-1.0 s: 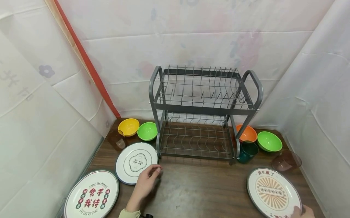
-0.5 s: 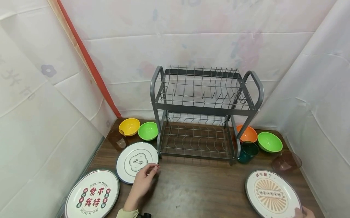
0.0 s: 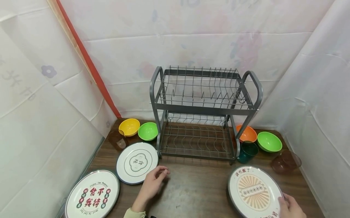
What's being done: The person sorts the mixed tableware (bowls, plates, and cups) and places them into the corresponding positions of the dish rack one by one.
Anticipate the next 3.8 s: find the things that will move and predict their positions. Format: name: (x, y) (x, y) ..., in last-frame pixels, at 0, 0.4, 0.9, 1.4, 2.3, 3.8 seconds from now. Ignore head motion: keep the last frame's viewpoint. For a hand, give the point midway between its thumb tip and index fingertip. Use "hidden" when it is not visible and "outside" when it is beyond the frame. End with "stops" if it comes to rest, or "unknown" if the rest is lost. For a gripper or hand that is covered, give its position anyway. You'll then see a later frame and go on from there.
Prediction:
white plate with orange sunburst pattern: (255, 193) (233, 191) (214, 191) (205, 189) (191, 179) (150, 108)
left hand: (163, 171) (180, 179) (186, 184) (184, 183) (171, 172) (119, 112)
right hand: (279, 197) (256, 186) (234, 183) (223, 180) (211, 176) (252, 177)

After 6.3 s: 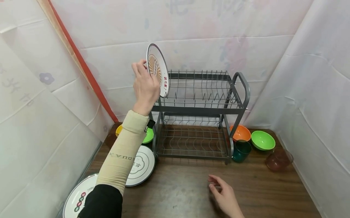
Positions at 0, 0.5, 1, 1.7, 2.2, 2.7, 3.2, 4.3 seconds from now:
left hand: (144, 66) (147, 67) (143, 79) (129, 130) (131, 155) (131, 169) (127, 175) (147, 183)
right hand: (205, 181) (207, 179) (217, 176) (236, 177) (236, 177) (237, 178) (235, 179) (233, 180)

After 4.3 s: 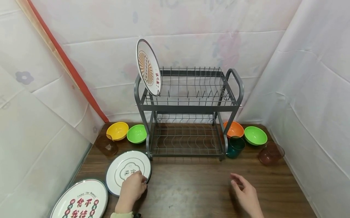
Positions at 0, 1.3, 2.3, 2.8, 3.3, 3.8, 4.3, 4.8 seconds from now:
white plate with black flower outline: (129, 173) (131, 177) (137, 178) (151, 178) (170, 180) (185, 183) (191, 183) (195, 180)
left hand: (141, 185) (143, 189) (144, 186) (153, 190) (170, 197) (184, 208) (189, 212) (187, 209)
right hand: (228, 177) (223, 179) (225, 178) (214, 180) (203, 183) (203, 181) (209, 186) (215, 180)

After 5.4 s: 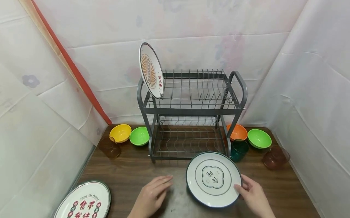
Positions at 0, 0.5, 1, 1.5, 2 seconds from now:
white plate with black flower outline: (214, 179) (220, 165) (216, 151) (216, 146) (212, 126)
left hand: (166, 187) (143, 174) (132, 174) (135, 178) (153, 182)
right hand: (232, 180) (238, 168) (237, 149) (232, 137) (234, 114)

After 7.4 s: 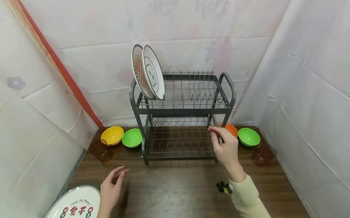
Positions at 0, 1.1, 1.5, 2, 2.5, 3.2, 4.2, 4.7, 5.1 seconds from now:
white plate with large red Chinese characters: (76, 213) (76, 213) (78, 209) (86, 201) (94, 195) (107, 180) (120, 176) (122, 182) (129, 180)
left hand: (118, 170) (99, 184) (100, 186) (104, 187) (113, 188) (117, 184) (112, 181) (109, 183) (114, 186)
right hand: (206, 130) (212, 161) (211, 163) (211, 164) (211, 165) (208, 166) (197, 174) (204, 169) (208, 166)

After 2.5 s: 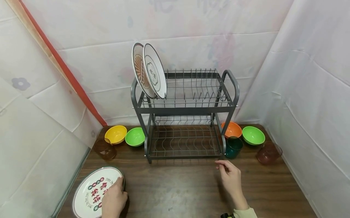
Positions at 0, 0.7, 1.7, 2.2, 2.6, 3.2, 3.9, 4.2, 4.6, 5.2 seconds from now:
white plate with large red Chinese characters: (98, 193) (111, 179) (123, 175) (124, 181) (132, 179) (154, 179) (168, 179) (170, 178) (174, 180) (180, 179)
left hand: (117, 187) (120, 183) (115, 179) (112, 182) (117, 185) (138, 189) (156, 192) (163, 193) (171, 198) (175, 198)
right hand: (214, 164) (211, 165) (200, 173) (208, 168) (211, 165) (200, 169) (191, 170) (190, 170) (190, 173) (195, 172)

